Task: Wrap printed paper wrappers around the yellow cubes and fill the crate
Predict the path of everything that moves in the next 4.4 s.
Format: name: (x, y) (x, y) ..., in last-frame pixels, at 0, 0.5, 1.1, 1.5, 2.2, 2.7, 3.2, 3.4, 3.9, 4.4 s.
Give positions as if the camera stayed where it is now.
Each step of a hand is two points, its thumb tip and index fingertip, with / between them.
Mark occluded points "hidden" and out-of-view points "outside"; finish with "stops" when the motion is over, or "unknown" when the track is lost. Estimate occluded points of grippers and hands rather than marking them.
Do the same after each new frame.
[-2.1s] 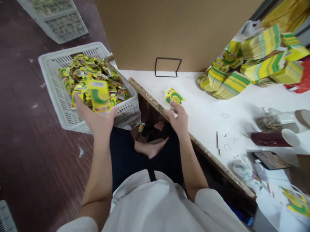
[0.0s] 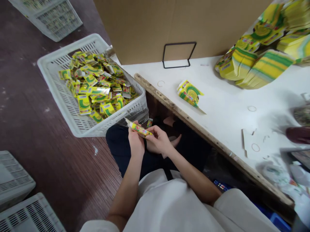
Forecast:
yellow-green printed carton: (139, 130) (145, 136) (159, 137) (155, 138) (155, 135) (157, 135) hidden hidden hidden hidden
yellow-green printed carton: (190, 92) (190, 92) (190, 92) (190, 92) (190, 92) (190, 92) (190, 92) (191, 92) (198, 85) (133, 132)
left hand: (136, 126)/(138, 127) (148, 137)/(134, 120) (162, 145)/(154, 128) (158, 144)/(152, 127) (157, 141)/(154, 128) (158, 141)/(155, 127) unknown
right hand: (145, 137)/(146, 133) (155, 136)/(151, 137) (154, 132)/(150, 125) (154, 141)/(147, 126) (157, 140)/(151, 134) (158, 141)/(154, 129) (179, 110)/(180, 103) (195, 99)/(199, 97) (196, 100)/(201, 98) (141, 148)/(145, 133)

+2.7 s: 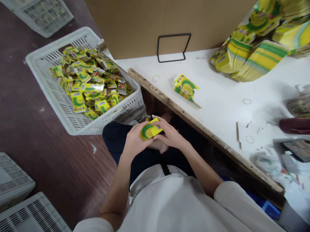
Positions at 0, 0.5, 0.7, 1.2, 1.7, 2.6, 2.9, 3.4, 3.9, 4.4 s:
yellow-green printed carton: (186, 86) (186, 86) (186, 87) (192, 78) (126, 127) (141, 135) (147, 133) (150, 131) (150, 132) (122, 101)
right hand: (154, 136)/(149, 124) (174, 105)/(175, 97) (190, 93)/(194, 92) (191, 94)/(196, 91) (136, 144)/(140, 129) (154, 129)/(149, 132) (151, 131)/(152, 116) (148, 135)/(144, 119) (154, 136)/(148, 133) (172, 108)/(175, 96)

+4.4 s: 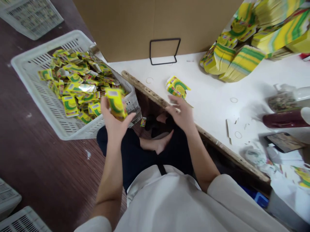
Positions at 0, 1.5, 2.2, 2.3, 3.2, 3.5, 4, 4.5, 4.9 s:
yellow-green printed carton: (178, 87) (131, 132) (143, 133) (147, 133) (143, 135) (148, 130) (145, 131) (112, 92) hidden
left hand: (137, 116)/(113, 99) (136, 128)/(133, 129) (149, 144)/(140, 123) (153, 143)/(145, 128) (152, 138)/(149, 128) (150, 138)/(144, 126) (150, 140)/(145, 127) (133, 115)/(119, 103) (144, 130)/(140, 123)
right hand: (166, 109)/(168, 98) (138, 141)/(141, 136) (147, 137)/(142, 137) (145, 134)/(144, 123) (143, 140)/(137, 124) (151, 131)/(145, 118) (149, 136)/(145, 132) (186, 102)/(190, 94) (181, 98)/(186, 95)

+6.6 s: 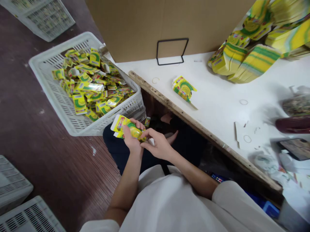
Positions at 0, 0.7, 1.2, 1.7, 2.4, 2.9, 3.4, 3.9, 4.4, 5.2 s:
yellow-green printed carton: (128, 129) (141, 125) (145, 123) (151, 129) (151, 123) (152, 122) (152, 124) (151, 124) (154, 121) (156, 122)
left hand: (124, 123)/(136, 123) (141, 124)/(140, 122) (140, 124)/(123, 112) (156, 137)/(153, 128) (156, 131)/(150, 124) (152, 132)/(151, 122) (155, 132)/(152, 124) (155, 132)/(152, 124) (156, 132)/(150, 122) (163, 136)/(149, 118)
right hand: (142, 143)/(143, 139) (147, 133)/(151, 131) (155, 127)/(153, 128) (153, 132)/(147, 133) (153, 127)/(150, 120) (149, 130)/(151, 118) (149, 129)/(152, 119) (149, 129)/(152, 119) (150, 128)/(150, 122) (161, 119)/(153, 123)

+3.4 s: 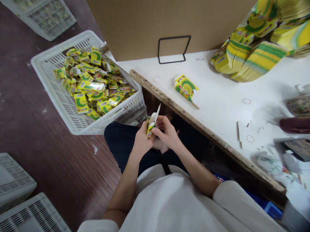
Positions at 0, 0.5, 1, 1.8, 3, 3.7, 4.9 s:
left hand: (156, 131)/(153, 124) (156, 131)/(153, 123) (157, 132)/(151, 122) (164, 135)/(150, 117) (156, 135)/(149, 119) (154, 136)/(152, 123) (156, 134)/(152, 121)
right hand: (150, 129)/(153, 119) (150, 128)/(153, 119) (150, 128)/(151, 121) (162, 119)/(153, 122) (159, 126)/(152, 113) (157, 134)/(150, 128) (157, 132)/(151, 118)

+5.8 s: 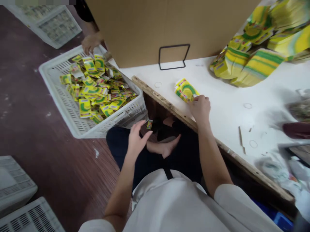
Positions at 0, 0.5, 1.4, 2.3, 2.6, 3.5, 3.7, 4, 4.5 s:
yellow-green printed carton: (187, 91) (134, 128) (150, 135) (153, 133) (155, 135) (155, 136) (157, 135) (131, 120) hidden
left hand: (149, 130)/(145, 121) (128, 129)/(143, 115) (155, 142)/(142, 121) (159, 143)/(151, 127) (159, 142)/(151, 127) (156, 144)/(154, 128) (158, 142)/(156, 128) (138, 126)/(126, 114) (108, 133)/(105, 130)
right hand: (189, 103)/(192, 100) (148, 139)/(152, 134) (156, 137)/(151, 139) (155, 138)/(148, 124) (161, 135)/(150, 128) (158, 143)/(154, 138) (158, 138)/(154, 122) (158, 134)/(158, 116) (187, 109)/(185, 104)

